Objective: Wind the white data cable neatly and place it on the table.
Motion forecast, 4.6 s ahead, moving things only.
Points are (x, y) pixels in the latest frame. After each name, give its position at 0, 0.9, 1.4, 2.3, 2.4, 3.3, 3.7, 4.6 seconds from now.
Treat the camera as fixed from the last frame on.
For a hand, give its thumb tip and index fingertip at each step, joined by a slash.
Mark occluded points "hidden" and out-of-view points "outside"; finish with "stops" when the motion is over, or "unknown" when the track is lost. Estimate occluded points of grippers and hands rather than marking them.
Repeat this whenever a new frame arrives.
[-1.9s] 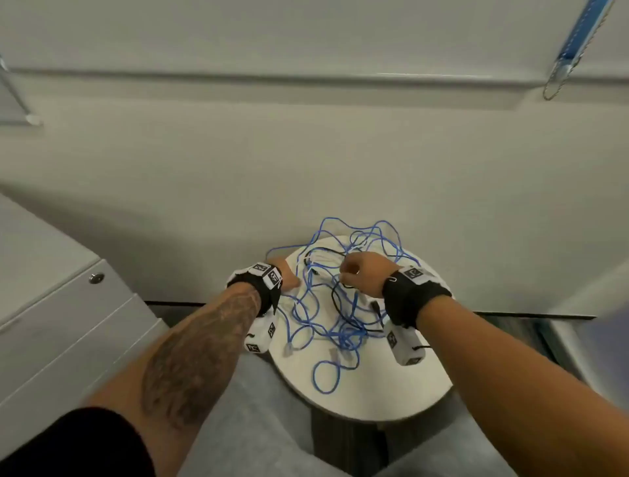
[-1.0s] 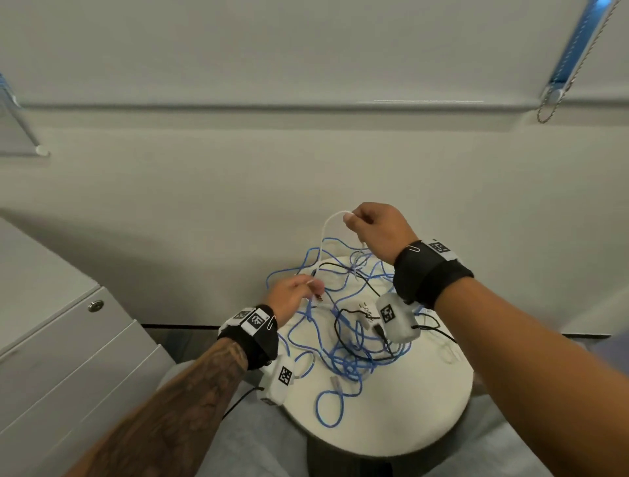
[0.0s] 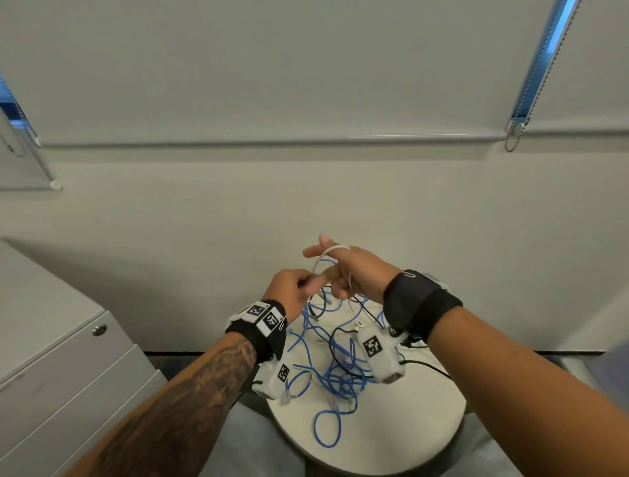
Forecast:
white data cable: (329, 262) (373, 251) (364, 240) (375, 255) (376, 262) (357, 290) (345, 255) (332, 268)
left hand: (317, 278)/(317, 293) (357, 282)/(363, 286) (360, 285)/(364, 283) (358, 277)/(364, 279) (351, 280)/(359, 286) (337, 280)/(341, 290) (329, 255)/(339, 262) (329, 254)/(337, 247)
right hand: (319, 238)/(307, 261) (373, 217)/(364, 227) (375, 220)/(382, 226) (367, 252)/(367, 268) (372, 257)/(373, 275) (380, 271)/(388, 239) (357, 264)/(360, 268) (338, 286)/(349, 300)

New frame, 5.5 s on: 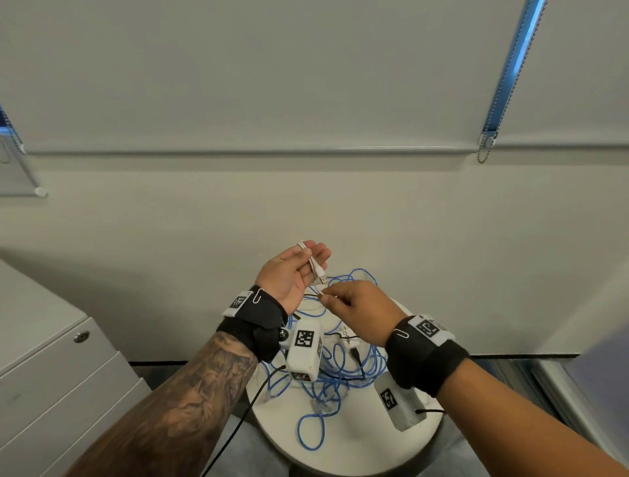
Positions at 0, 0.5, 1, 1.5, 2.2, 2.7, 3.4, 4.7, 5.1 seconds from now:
white data cable: (316, 269) (335, 277) (315, 258) (299, 262) (324, 270) (310, 285) (333, 288) (332, 288) (329, 281)
left hand: (308, 252)/(315, 244) (331, 271)/(347, 274) (307, 243)/(314, 233) (296, 253)/(303, 245) (315, 251)/(328, 247) (307, 275)/(318, 278) (324, 269)/(334, 281) (315, 272)/(324, 285) (314, 273)/(329, 279)
right hand: (322, 294)/(327, 308) (343, 257)/(345, 261) (329, 273)/(322, 282) (316, 282)/(323, 295) (333, 280)/(331, 296) (323, 296)/(330, 314) (334, 295)/(334, 306) (345, 274)/(338, 271) (317, 288)/(326, 271)

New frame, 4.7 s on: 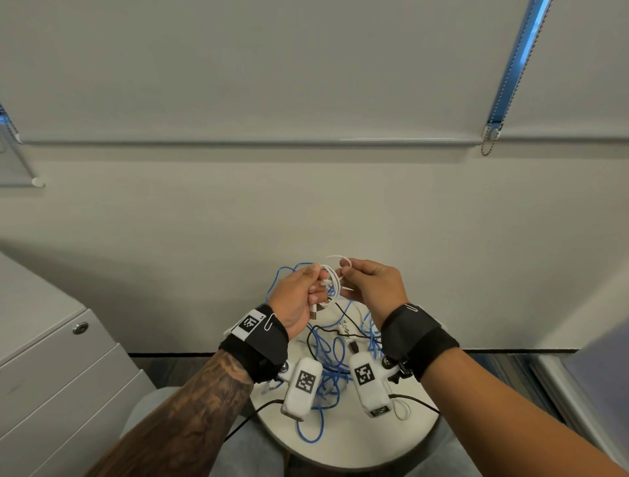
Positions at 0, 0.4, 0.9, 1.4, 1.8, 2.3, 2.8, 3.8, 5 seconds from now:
white data cable: (331, 281) (329, 274) (330, 280) (334, 288) (336, 304) (332, 287) (329, 285) (328, 289) (329, 301)
left hand: (315, 265)/(324, 278) (314, 267)/(328, 272) (332, 273)/(331, 272) (336, 281)/(337, 285) (325, 290)/(334, 296) (323, 276)/(332, 274) (326, 278)/(332, 273) (329, 274)/(333, 272) (322, 289)/(327, 271)
right hand: (345, 267)/(338, 265) (317, 281)/(325, 264) (333, 271)/(335, 271) (347, 256)/(343, 260) (368, 244)/(366, 250) (343, 281)/(337, 277) (325, 274)/(330, 268) (337, 264)/(338, 274) (334, 283)/(334, 301)

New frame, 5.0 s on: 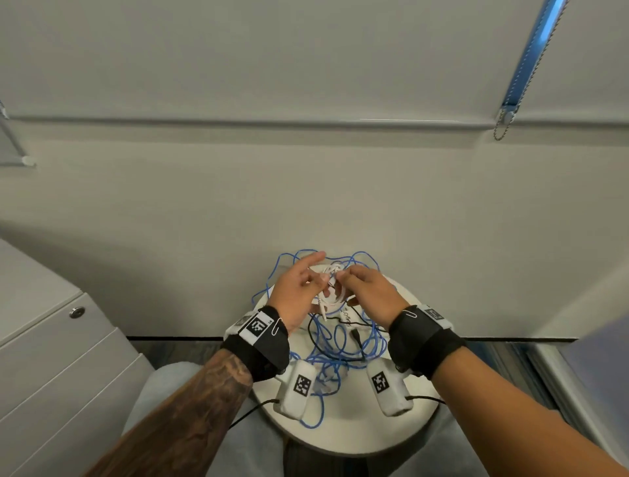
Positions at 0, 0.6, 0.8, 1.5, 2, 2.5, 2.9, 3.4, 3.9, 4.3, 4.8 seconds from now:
white data cable: (332, 289) (324, 307) (323, 307) (239, 276) (230, 301) (257, 317) (262, 321) (265, 327) (265, 327) hidden hidden
white data cable: hidden hidden hidden hidden hidden hidden (299, 295) (325, 267) (332, 250) (360, 208) (352, 239)
left hand: (325, 277)/(331, 258) (321, 294)/(325, 295) (319, 293)/(324, 289) (231, 267)/(233, 267) (227, 290)/(227, 291) (253, 311)/(250, 308) (256, 315)/(257, 314) (260, 318)/(261, 317) (272, 276)/(271, 265) (354, 277)/(358, 273) (347, 220)/(349, 227)
right hand: (338, 271)/(337, 290) (326, 308)/(334, 299) (329, 296)/(335, 296) (271, 296)/(274, 284) (267, 342)/(260, 332) (273, 303)/(269, 304) (288, 300)/(279, 300) (335, 241)/(327, 230) (344, 237)/(331, 228) (380, 184)/(361, 175) (359, 251)/(361, 248)

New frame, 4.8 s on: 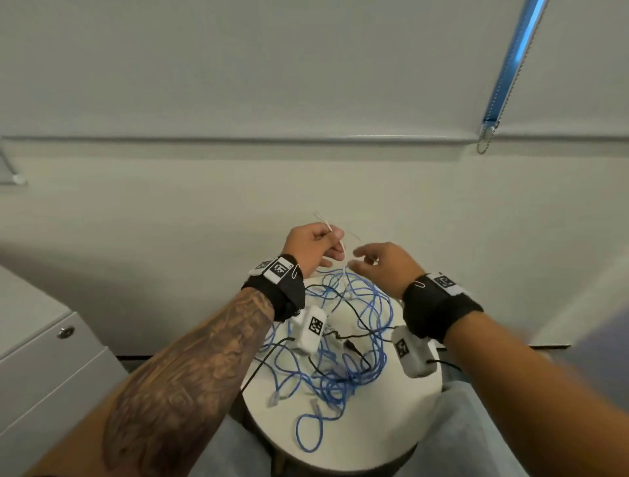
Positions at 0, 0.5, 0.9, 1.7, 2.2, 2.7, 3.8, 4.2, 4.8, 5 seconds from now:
white data cable: (344, 251) (341, 250) (367, 255) (379, 254) (345, 279) (356, 267) (324, 283) (332, 289) (312, 284) (324, 288)
left hand: (339, 232)/(341, 238) (338, 232)/(343, 241) (354, 301)/(362, 293) (353, 309)/(363, 302) (338, 285)/(340, 295) (325, 293)/(330, 309) (323, 274)/(334, 274) (331, 284)/(346, 285) (309, 274)/(320, 272) (318, 280)/(334, 285)
right hand: (351, 262)/(353, 259) (346, 260)/(345, 277) (368, 241)/(359, 253) (380, 239)/(372, 249) (343, 273)/(347, 268) (367, 253)/(374, 257) (334, 263)/(331, 270) (343, 263)/(340, 266) (320, 286)/(322, 301) (333, 264)/(333, 270)

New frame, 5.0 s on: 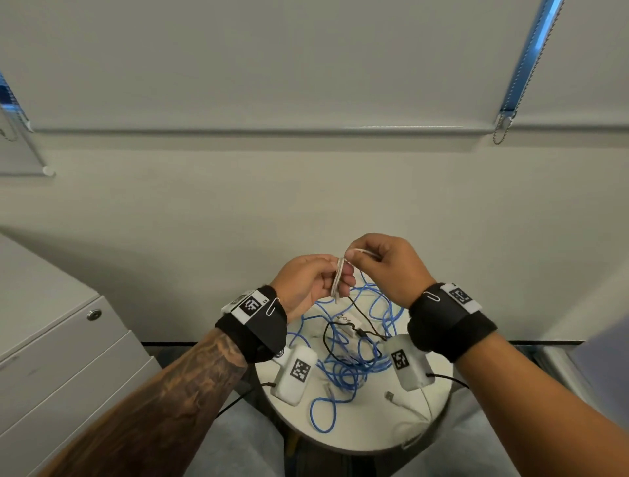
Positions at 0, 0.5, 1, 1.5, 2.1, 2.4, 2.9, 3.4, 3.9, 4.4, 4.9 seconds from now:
white data cable: (339, 275) (325, 265) (337, 280) (319, 265) (342, 289) (327, 265) (326, 280) (349, 290) (335, 308) (326, 308) (335, 318)
left hand: (334, 267)/(349, 272) (313, 246)/(324, 243) (334, 272)/(347, 278) (311, 249)/(319, 244) (342, 281)/(354, 286) (317, 249)/(328, 245) (320, 267)/(330, 267) (352, 279)/(360, 293) (330, 289)/(340, 302) (316, 292)/(315, 300) (324, 299)/(323, 310)
right hand: (348, 251)/(349, 258) (334, 288)/(326, 290) (348, 258)/(347, 267) (331, 296)/(327, 308) (354, 262)/(352, 269) (335, 287)/(328, 299) (339, 290)/(340, 301) (365, 262)/(363, 274) (342, 311)/(346, 324) (343, 312)/(337, 319) (350, 309)/(349, 303)

